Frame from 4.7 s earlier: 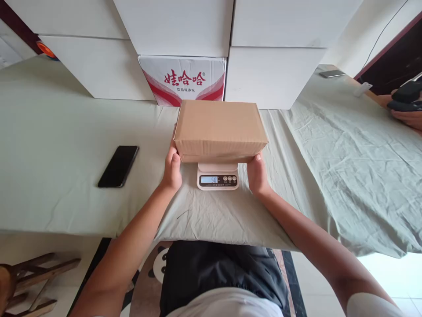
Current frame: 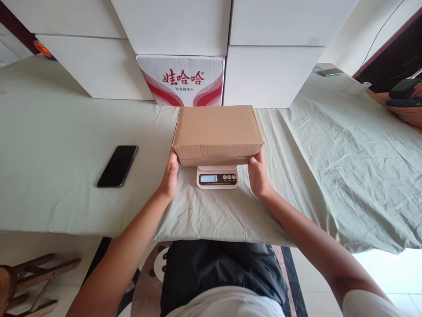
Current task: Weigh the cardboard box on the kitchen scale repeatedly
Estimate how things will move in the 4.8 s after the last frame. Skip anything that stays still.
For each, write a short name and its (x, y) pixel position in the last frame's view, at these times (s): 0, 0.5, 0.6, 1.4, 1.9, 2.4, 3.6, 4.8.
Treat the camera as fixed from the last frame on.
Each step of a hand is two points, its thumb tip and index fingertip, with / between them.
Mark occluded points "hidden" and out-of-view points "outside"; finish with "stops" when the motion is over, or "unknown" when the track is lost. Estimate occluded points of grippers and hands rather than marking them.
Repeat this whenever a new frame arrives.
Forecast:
brown cardboard box: (217, 136) (218, 136) (218, 136) (218, 136) (218, 136) (218, 136) (218, 136) (214, 114)
right hand: (251, 157)/(248, 136) (255, 156)/(254, 134) (261, 155)/(261, 133) (268, 152)/(263, 142) (264, 149)/(259, 147) (264, 149)/(258, 149) (260, 160)/(248, 137) (243, 118)/(237, 109)

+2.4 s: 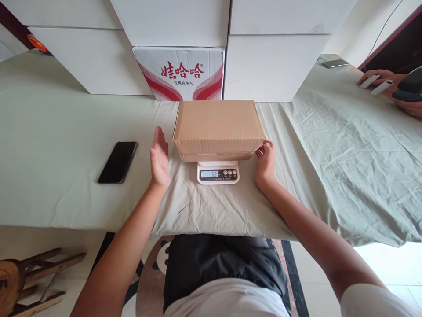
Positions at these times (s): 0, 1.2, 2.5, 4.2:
brown cardboard box: (218, 130) (218, 130) (215, 108) (214, 109)
right hand: (265, 144)/(259, 144) (261, 154)/(249, 131) (244, 112)/(238, 103) (240, 115)/(237, 106)

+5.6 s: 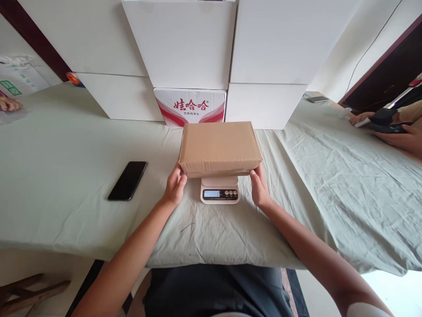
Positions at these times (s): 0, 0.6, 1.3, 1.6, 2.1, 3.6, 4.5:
brown cardboard box: (220, 150) (220, 154) (218, 155) (218, 155) (218, 155) (218, 155) (222, 126)
left hand: (184, 173)/(190, 158) (183, 172)/(190, 170) (170, 171)/(167, 150) (163, 167)/(164, 149) (155, 165)/(160, 148) (177, 175)/(187, 155) (182, 130)/(199, 123)
right hand: (252, 167)/(248, 149) (253, 172)/(249, 154) (257, 174)/(256, 154) (259, 171)/(258, 154) (266, 165)/(260, 155) (259, 173)/(251, 155) (253, 134)/(244, 129)

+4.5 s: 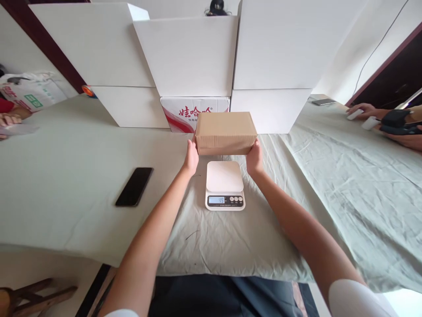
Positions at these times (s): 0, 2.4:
left hand: (186, 138)/(203, 130) (194, 143)/(202, 139)

